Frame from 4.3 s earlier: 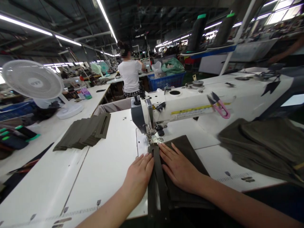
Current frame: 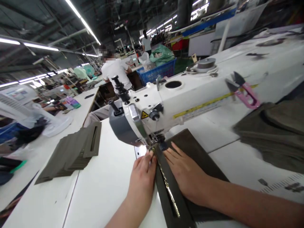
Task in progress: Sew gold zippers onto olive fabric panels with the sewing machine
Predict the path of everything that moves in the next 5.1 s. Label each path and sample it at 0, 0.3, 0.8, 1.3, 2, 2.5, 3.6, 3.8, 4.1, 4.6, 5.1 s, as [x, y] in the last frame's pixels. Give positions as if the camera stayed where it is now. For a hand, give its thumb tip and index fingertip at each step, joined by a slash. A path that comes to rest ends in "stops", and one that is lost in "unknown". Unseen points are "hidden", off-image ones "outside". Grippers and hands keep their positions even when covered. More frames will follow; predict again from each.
olive fabric panel with gold zipper: [181, 184] [179, 182] [180, 179] [177, 167] [178, 170] [175, 157] [169, 152] [169, 154] [169, 151] stops
left hand: [153, 167]/[157, 158] [153, 166]/[157, 159] [153, 166]/[158, 158] [151, 164]/[156, 158] [157, 182]/[161, 174] [155, 169]/[158, 163] [156, 178]/[153, 184] [164, 192]/[166, 184] [160, 179]/[162, 180] [162, 180]/[164, 178] [162, 180]/[164, 177]
right hand: [164, 169]/[155, 155] [166, 169]/[155, 155] [165, 169]/[155, 156] [164, 168]/[154, 156] [177, 217]/[169, 208] [170, 194]/[162, 188] [160, 151]/[158, 156] [161, 156]/[160, 158] [159, 153]/[160, 154] [159, 147]/[160, 146] [160, 148]/[160, 146]

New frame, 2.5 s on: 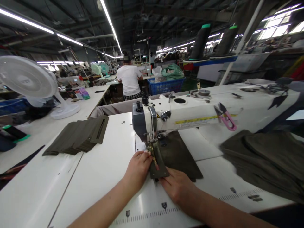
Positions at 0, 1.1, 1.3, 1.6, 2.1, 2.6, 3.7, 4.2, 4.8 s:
olive fabric panel with gold zipper: [170, 155] [166, 151] [165, 152] [165, 150] [167, 150] [166, 150] [166, 150] [168, 149] [168, 147]
left hand: [151, 161]/[154, 158] [152, 168]/[148, 173] [157, 177]/[158, 173] [154, 170]/[155, 172] [156, 170]/[157, 171] [155, 171]/[157, 171] [154, 173]/[155, 174] [152, 176]/[156, 170] [152, 168]/[155, 164]
right hand: [161, 180]/[155, 176] [158, 149]/[156, 153] [158, 153]/[157, 156] [156, 151]/[157, 153] [157, 147]/[158, 146] [158, 148]/[158, 147] [155, 139]/[158, 142] [165, 171]/[157, 168] [164, 164]/[158, 163]

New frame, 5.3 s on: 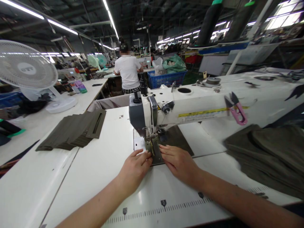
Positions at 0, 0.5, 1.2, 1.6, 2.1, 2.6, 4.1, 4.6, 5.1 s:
olive fabric panel with gold zipper: [169, 142] [165, 139] [162, 141] [162, 140] [163, 140] [179, 158] [178, 158] [179, 157] [179, 161]
left hand: [150, 163]/[154, 161] [149, 151]/[152, 150] [148, 146]/[148, 149] [148, 146]/[148, 149] [147, 145]/[146, 149] [158, 169]/[164, 165] [193, 193]/[201, 167] [188, 186]/[202, 166] [150, 155]/[153, 152]
right hand: [164, 158]/[157, 158] [161, 147]/[158, 151] [160, 143]/[157, 147] [160, 143]/[158, 149] [161, 142]/[160, 142] [171, 195]/[170, 201] unknown

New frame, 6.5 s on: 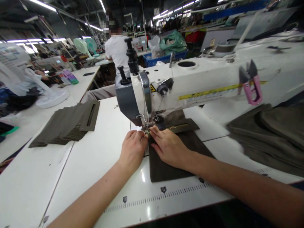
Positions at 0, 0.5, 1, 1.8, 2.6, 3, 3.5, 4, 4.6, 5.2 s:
olive fabric panel with gold zipper: [175, 146] [174, 145] [173, 146] [170, 151] [160, 182] [165, 181] [175, 147] [173, 167] [173, 162] [171, 164]
left hand: [147, 138]/[147, 138] [145, 136]/[147, 136] [144, 136]/[146, 137] [141, 145]/[145, 145] [138, 150]/[149, 149] [154, 153]/[158, 151] [145, 136]/[145, 139] [145, 174]/[155, 171] [147, 153]/[152, 144] [145, 150]/[151, 142]
right hand: [154, 143]/[149, 133] [152, 140]/[148, 132] [153, 133]/[148, 134] [168, 148]/[165, 134] [171, 160]/[164, 163] [172, 150]/[164, 155] [139, 168]/[142, 152] unknown

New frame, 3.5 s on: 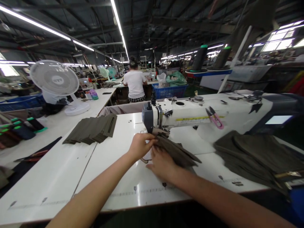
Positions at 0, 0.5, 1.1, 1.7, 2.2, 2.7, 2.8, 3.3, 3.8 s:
olive fabric panel with gold zipper: [175, 152] [173, 163] [173, 166] [172, 166] [173, 164] [172, 159] [172, 158] [174, 159] [171, 151]
left hand: [156, 141]/[155, 143] [154, 166]/[160, 166] [154, 156]/[158, 151] [153, 153]/[158, 149] [155, 153]/[158, 150] [154, 153]/[158, 150] [154, 155]/[159, 152] [155, 158]/[159, 156] [155, 152]/[158, 151]

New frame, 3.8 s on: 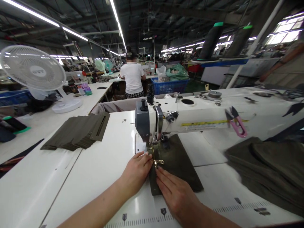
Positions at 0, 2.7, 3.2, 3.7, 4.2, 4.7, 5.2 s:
olive fabric panel with gold zipper: [173, 163] [166, 155] [169, 155] [168, 150] [166, 150] [166, 148] [165, 144]
left hand: [152, 164]/[155, 162] [141, 160]/[154, 153] [146, 168]/[154, 162] [149, 159]/[154, 155] [147, 163]/[152, 162] [149, 155]/[151, 155] [148, 151]/[150, 153]
right hand: [165, 186]/[154, 180] [157, 139]/[155, 144] [161, 178]/[152, 164] [161, 165]/[150, 155] [158, 165]/[152, 159] [156, 156]/[151, 153] [156, 150]/[152, 153]

